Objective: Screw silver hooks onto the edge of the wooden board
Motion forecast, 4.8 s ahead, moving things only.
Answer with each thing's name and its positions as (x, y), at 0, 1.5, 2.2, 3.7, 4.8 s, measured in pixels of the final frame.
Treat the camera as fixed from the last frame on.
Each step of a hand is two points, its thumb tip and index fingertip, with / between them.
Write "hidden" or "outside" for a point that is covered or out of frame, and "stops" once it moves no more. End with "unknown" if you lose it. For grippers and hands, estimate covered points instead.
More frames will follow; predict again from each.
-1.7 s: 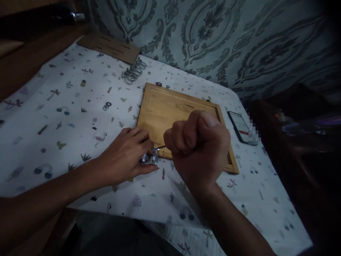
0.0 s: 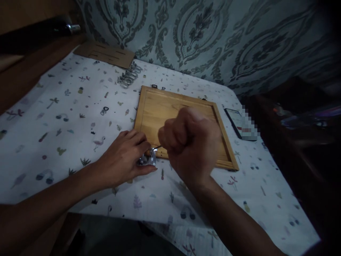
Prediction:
yellow-handled screwdriver: (160, 146) (160, 148) (160, 152) (204, 148) (199, 148)
left hand: (154, 165)/(150, 153) (154, 165)/(147, 154) (154, 164)/(148, 155) (112, 123)/(110, 124) (117, 131)/(117, 131)
right hand: (178, 105)/(192, 144) (186, 111)/(195, 145) (188, 117)/(183, 150) (234, 122)/(231, 142) (223, 123)/(222, 140)

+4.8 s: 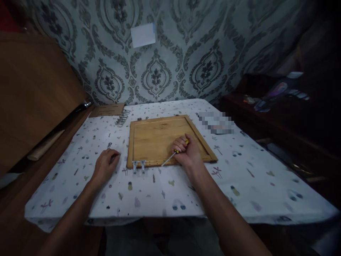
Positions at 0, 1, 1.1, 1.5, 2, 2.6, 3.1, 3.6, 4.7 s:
yellow-handled screwdriver: (176, 152) (166, 151) (165, 153) (165, 152) (164, 153) (164, 153) (161, 151) (181, 168) (169, 177)
silver hook: hidden (120, 125) (120, 125) (120, 125) (120, 125) (118, 126) (145, 146) (153, 160) (151, 167)
left hand: (118, 156)/(119, 157) (118, 124)/(115, 122) (118, 124)/(115, 123) (117, 124)/(115, 123) (117, 125)/(115, 124) (116, 127)/(114, 126) (135, 144)/(135, 146) (154, 157)/(152, 155) (151, 158)/(154, 160)
right hand: (184, 130)/(187, 142) (163, 136)/(164, 136) (164, 137)/(164, 136) (164, 137)/(164, 136) (164, 137)/(164, 138) (164, 137)/(164, 138) (154, 140)/(158, 141) (176, 151)/(178, 154) (155, 176)/(151, 173)

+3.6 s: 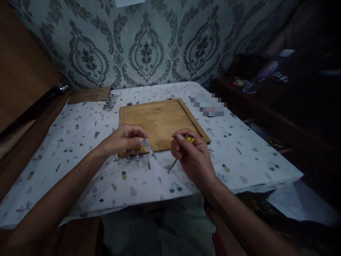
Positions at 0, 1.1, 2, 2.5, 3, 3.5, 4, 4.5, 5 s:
yellow-handled screwdriver: (180, 153) (165, 163) (162, 161) (163, 162) (162, 162) (163, 162) (163, 162) (165, 159) (174, 155)
silver hook: (148, 147) (145, 155) stops
left hand: (149, 144)/(146, 141) (145, 145)/(148, 146) (142, 148)/(146, 150) (139, 143)/(143, 148) (138, 146)/(143, 150) (141, 147)/(146, 149) (142, 147)/(144, 151) stops
right hand: (175, 134)/(176, 138) (150, 163)/(145, 160) (148, 159)/(145, 164) (149, 160)/(145, 166) (150, 159)/(144, 164) (150, 159)/(145, 164) (150, 159)/(145, 164) (156, 156)/(148, 152) (161, 154)/(148, 152)

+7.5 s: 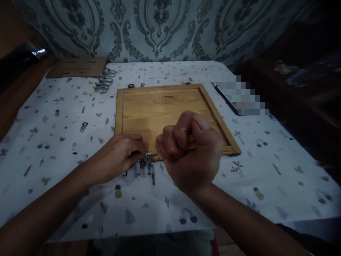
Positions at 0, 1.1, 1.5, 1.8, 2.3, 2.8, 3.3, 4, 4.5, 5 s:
yellow-handled screwdriver: (175, 147) (177, 147) (178, 148) (179, 147) (178, 148) (181, 148) (188, 149) (180, 151) (169, 155) (170, 160)
left hand: (145, 154)/(145, 164) (136, 151)/(144, 162) (146, 157)/(146, 159) (152, 176)/(147, 160) (150, 172)/(146, 161) (152, 172)/(146, 161) (151, 171)/(145, 157) (135, 145)/(143, 153) (89, 95)/(87, 96) (96, 98)/(93, 97)
right hand: (184, 113)/(191, 152) (187, 113)/(192, 150) (182, 115)/(190, 153) (182, 116)/(188, 152) (180, 121)/(185, 154) (185, 116)/(188, 155) (192, 121)/(187, 157) (189, 119)/(183, 158) (192, 115)/(183, 156) (189, 119)/(185, 159)

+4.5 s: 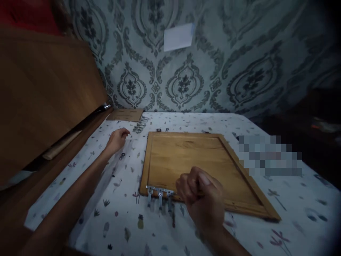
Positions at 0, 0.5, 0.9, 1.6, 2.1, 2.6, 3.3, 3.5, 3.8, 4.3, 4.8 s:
yellow-handled screwdriver: (188, 191) (188, 194) (191, 196) (196, 189) (203, 192) stops
left hand: (131, 134)/(129, 134) (134, 136)/(132, 135) (131, 138)/(133, 138) (172, 195)/(173, 198) (175, 197)/(175, 200) (174, 198)/(174, 197) (171, 195)/(172, 199) (172, 196)/(173, 201) (167, 192)/(172, 199) (169, 190)/(170, 195) (172, 192)/(177, 201)
right hand: (199, 169)/(198, 196) (198, 171)/(199, 197) (199, 172)/(201, 197) (201, 168)/(200, 196) (201, 170)/(201, 195) (198, 171)/(205, 198) (201, 170)/(205, 198) (201, 170)/(204, 197) stops

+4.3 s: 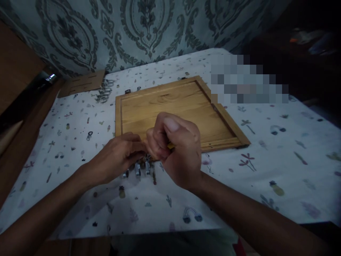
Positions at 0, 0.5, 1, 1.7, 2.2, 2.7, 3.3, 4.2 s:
yellow-handled screwdriver: (167, 147) (166, 147) (167, 148) (168, 149) (166, 150) (164, 148) (158, 147) (164, 148)
left hand: (143, 154)/(146, 158) (146, 156)/(153, 162) (147, 155)/(150, 160) (151, 155)/(157, 156) (151, 156)/(150, 160) (153, 176)/(147, 157) (152, 171)/(148, 158) (152, 174)/(150, 157)

